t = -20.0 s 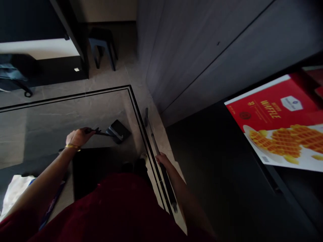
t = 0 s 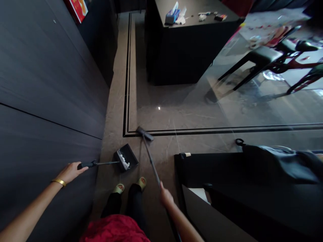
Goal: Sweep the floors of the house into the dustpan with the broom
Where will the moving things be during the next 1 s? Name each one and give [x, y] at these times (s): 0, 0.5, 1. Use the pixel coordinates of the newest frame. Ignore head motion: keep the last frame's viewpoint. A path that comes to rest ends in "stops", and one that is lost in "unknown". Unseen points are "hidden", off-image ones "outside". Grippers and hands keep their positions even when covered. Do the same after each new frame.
long-handled gray broom: hidden [159, 148] [143, 169]
long-handled black dustpan: [125, 159] [121, 162] [116, 160]

